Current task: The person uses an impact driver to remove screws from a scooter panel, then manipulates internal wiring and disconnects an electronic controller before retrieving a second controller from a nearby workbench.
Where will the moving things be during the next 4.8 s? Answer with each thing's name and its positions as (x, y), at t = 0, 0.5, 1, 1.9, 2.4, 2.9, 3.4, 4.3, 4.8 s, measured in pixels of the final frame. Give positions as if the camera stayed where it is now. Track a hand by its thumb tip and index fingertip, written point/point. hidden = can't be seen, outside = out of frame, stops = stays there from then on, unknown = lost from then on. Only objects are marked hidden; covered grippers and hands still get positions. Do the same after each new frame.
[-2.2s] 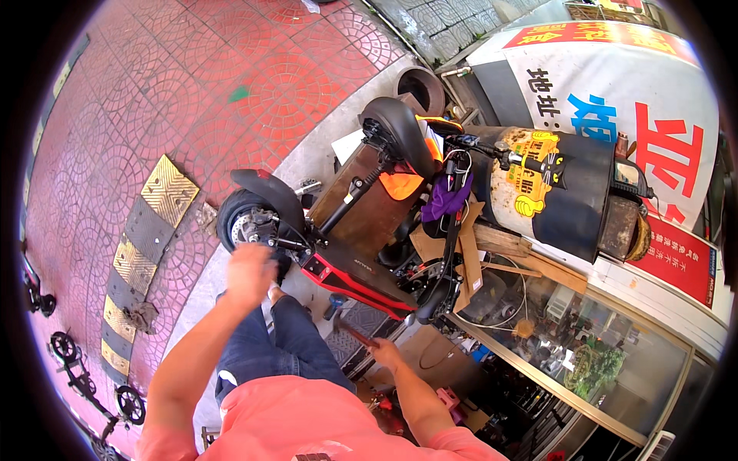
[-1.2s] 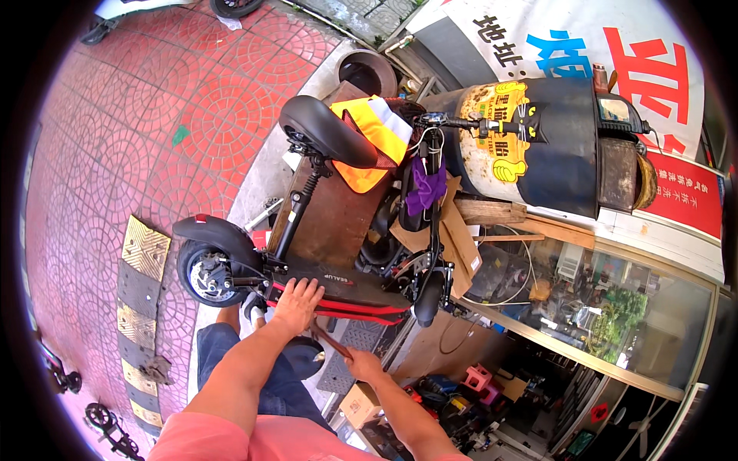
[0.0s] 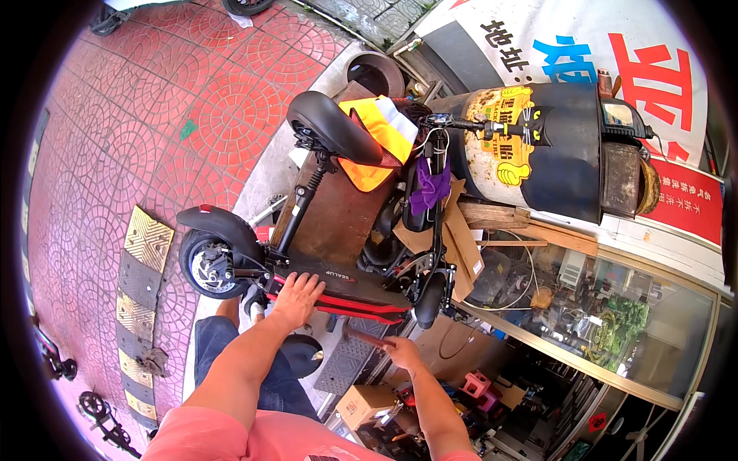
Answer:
hammer with reddish-brown handle: (366, 338) (367, 345) (363, 334) (367, 333) (344, 342) (348, 351) (377, 339) (383, 343) (362, 356)
right hand: (383, 347)/(383, 341) (381, 353)/(380, 348) (382, 351)/(383, 342) (378, 344)/(379, 340) (362, 350)/(361, 345) (366, 351)/(364, 350) (383, 353)/(385, 347) (392, 356)/(393, 349) (377, 364)/(376, 362)

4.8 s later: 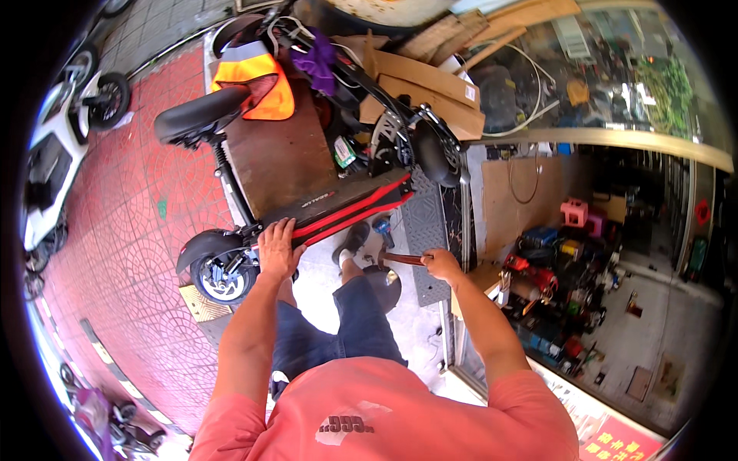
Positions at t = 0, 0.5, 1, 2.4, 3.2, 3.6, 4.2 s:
hammer with reddish-brown handle: (404, 258) (408, 244) (421, 215) (382, 229) (417, 251) (414, 228) (437, 237)
left hand: (303, 247)/(291, 219) (292, 243)/(274, 223) (336, 187)/(315, 197) (349, 192)/(336, 198) (359, 190)/(347, 195) (361, 190)/(351, 194) (368, 193)/(359, 194)
right hand: (423, 257)/(423, 255) (416, 273)/(414, 276) (418, 226)/(415, 232) (383, 217)/(381, 219) (425, 256)/(432, 261) (424, 233)/(430, 238) (451, 243)/(455, 251)

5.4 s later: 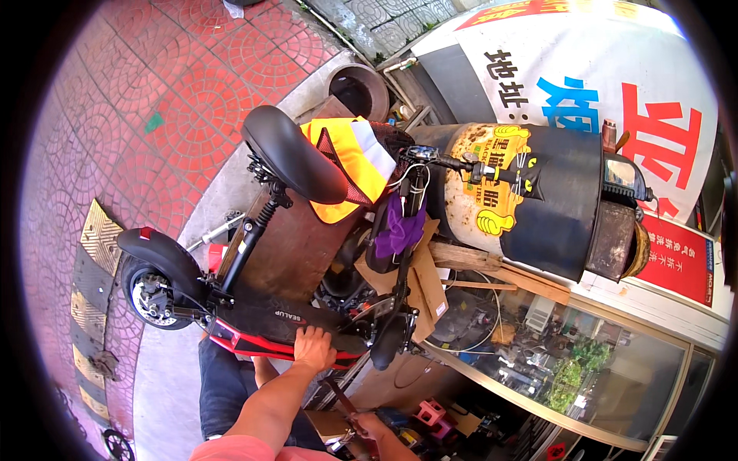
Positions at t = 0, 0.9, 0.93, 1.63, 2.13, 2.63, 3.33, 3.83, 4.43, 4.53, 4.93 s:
hammer with reddish-brown handle: (345, 402) (334, 366) (333, 364) hidden hidden hidden hidden hidden hidden hidden hidden
silver controller box with attached wires: hidden hidden hidden (324, 323) (324, 323) (328, 332) (316, 352) (305, 355) stops
multicolored scooter wiring harness with connectors and black module: hidden hidden hidden (340, 339) (340, 339) (343, 340) (342, 357) stops
left hand: (333, 349)/(326, 341) (333, 354)/(328, 336) (332, 356)/(328, 336) (338, 343)/(329, 320) (333, 366)/(333, 362) (320, 342)/(318, 332) (334, 341)/(333, 336) (334, 344)/(328, 342) (332, 341)/(324, 337) stops
right hand: (352, 413)/(351, 420) (328, 375)/(324, 380) (327, 373)/(322, 377) (346, 350)/(341, 351) (334, 322)/(335, 315) (341, 328)/(340, 321) (334, 346)/(331, 344) (340, 346)/(339, 339) stops

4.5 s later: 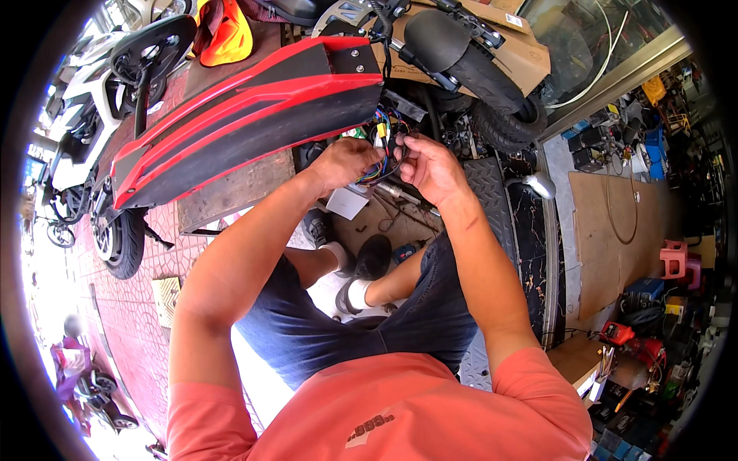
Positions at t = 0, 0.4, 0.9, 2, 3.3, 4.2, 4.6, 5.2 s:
silver controller box with attached wires: (347, 203) (348, 203) (347, 202) hidden hidden hidden hidden (386, 188)
multicolored scooter wiring harness with connectors and black module: (384, 131) (384, 131) (384, 130) (390, 126) (392, 119) (389, 130) (387, 130) (383, 119)
left hand: (386, 151)/(378, 164) (385, 151)/(379, 162) (383, 151)/(378, 161) (381, 153)/(385, 150) (437, 146)/(404, 130) (381, 152)/(388, 154) (377, 141)/(387, 139) (387, 105)/(386, 121)
right hand: (409, 137)/(402, 141) (409, 138)/(402, 141) (410, 138)/(401, 143) (399, 137)/(395, 150) (408, 117)/(403, 131) (408, 138)/(406, 132) (392, 147)/(396, 140) (396, 149)/(398, 145)

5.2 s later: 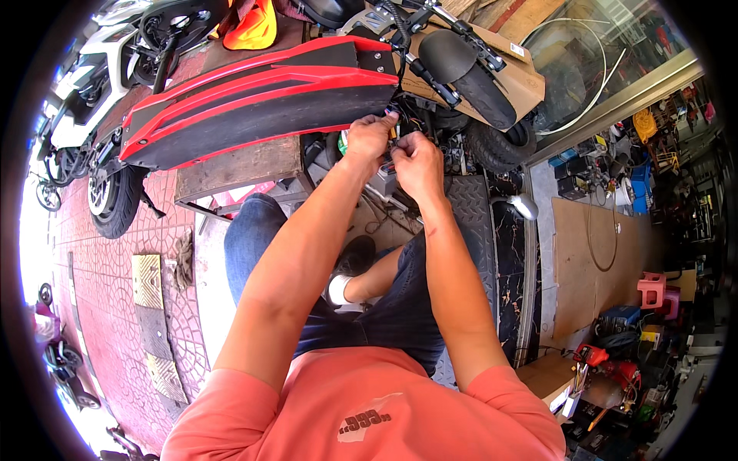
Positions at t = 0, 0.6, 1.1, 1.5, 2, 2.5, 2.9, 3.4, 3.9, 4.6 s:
silver controller box with attached wires: (384, 182) (385, 191) (380, 188) (387, 189) (388, 184) (394, 184) (388, 184) (409, 196) (393, 198) (385, 193)
multicolored scooter wiring harness with connectors and black module: (392, 118) (401, 132) (394, 127) (396, 130) (402, 128) (401, 125) (397, 128) (394, 131) stops
left hand: (394, 110)/(391, 124) (392, 111)/(394, 126) (394, 139)/(396, 143) (398, 157)/(397, 159) (394, 140)/(397, 148) (397, 108)/(394, 119) (398, 113)/(399, 116) (386, 133)/(392, 131) (401, 131)/(410, 140) (393, 125)/(405, 135)
right hand: (396, 149)/(399, 147) (413, 170)/(411, 182) (406, 153)/(402, 169) (413, 144)/(420, 143) (411, 146)/(406, 147) (403, 146)/(401, 157) (394, 156)/(402, 168) (418, 170)/(419, 181) (406, 160)/(400, 160) (400, 159)/(396, 161)

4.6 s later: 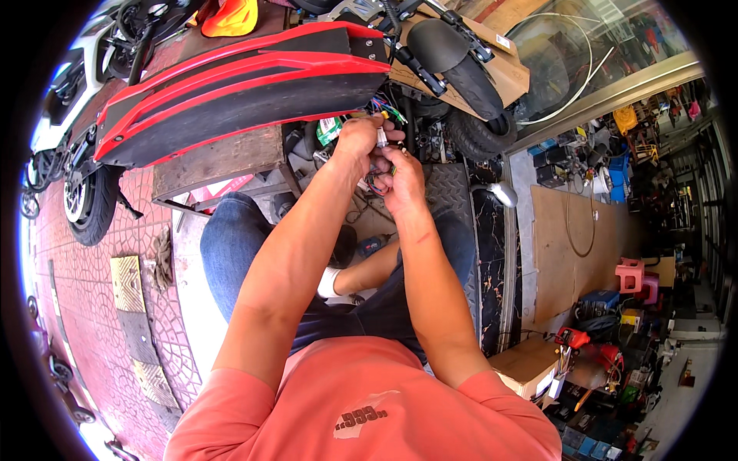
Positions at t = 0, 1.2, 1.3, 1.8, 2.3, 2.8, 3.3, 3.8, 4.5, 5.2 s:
silver controller box with attached wires: (370, 183) (391, 208) (375, 216) (354, 218) (351, 222) (365, 197) (361, 191) (372, 198) (367, 200) (353, 204)
multicolored scooter wiring harness with connectors and black module: (382, 124) (384, 121) (384, 121) (387, 121) (389, 122) stops
left hand: (378, 113)/(390, 124) (388, 162)/(392, 172) (396, 175)/(397, 182) (382, 175)/(390, 174) (389, 164)/(393, 171) (399, 158)/(400, 164) (389, 160)/(392, 161) (391, 163)/(399, 163) (390, 163)/(400, 164) (386, 167)/(390, 166)
right hand: (385, 149)/(381, 151) (405, 212)/(397, 209) (379, 221)/(376, 213) (405, 168)/(399, 182) (400, 165)/(399, 166) (404, 154)/(406, 159) (442, 132)/(441, 137) (429, 148)/(426, 153) (432, 148)/(427, 152) (440, 151)/(422, 154)

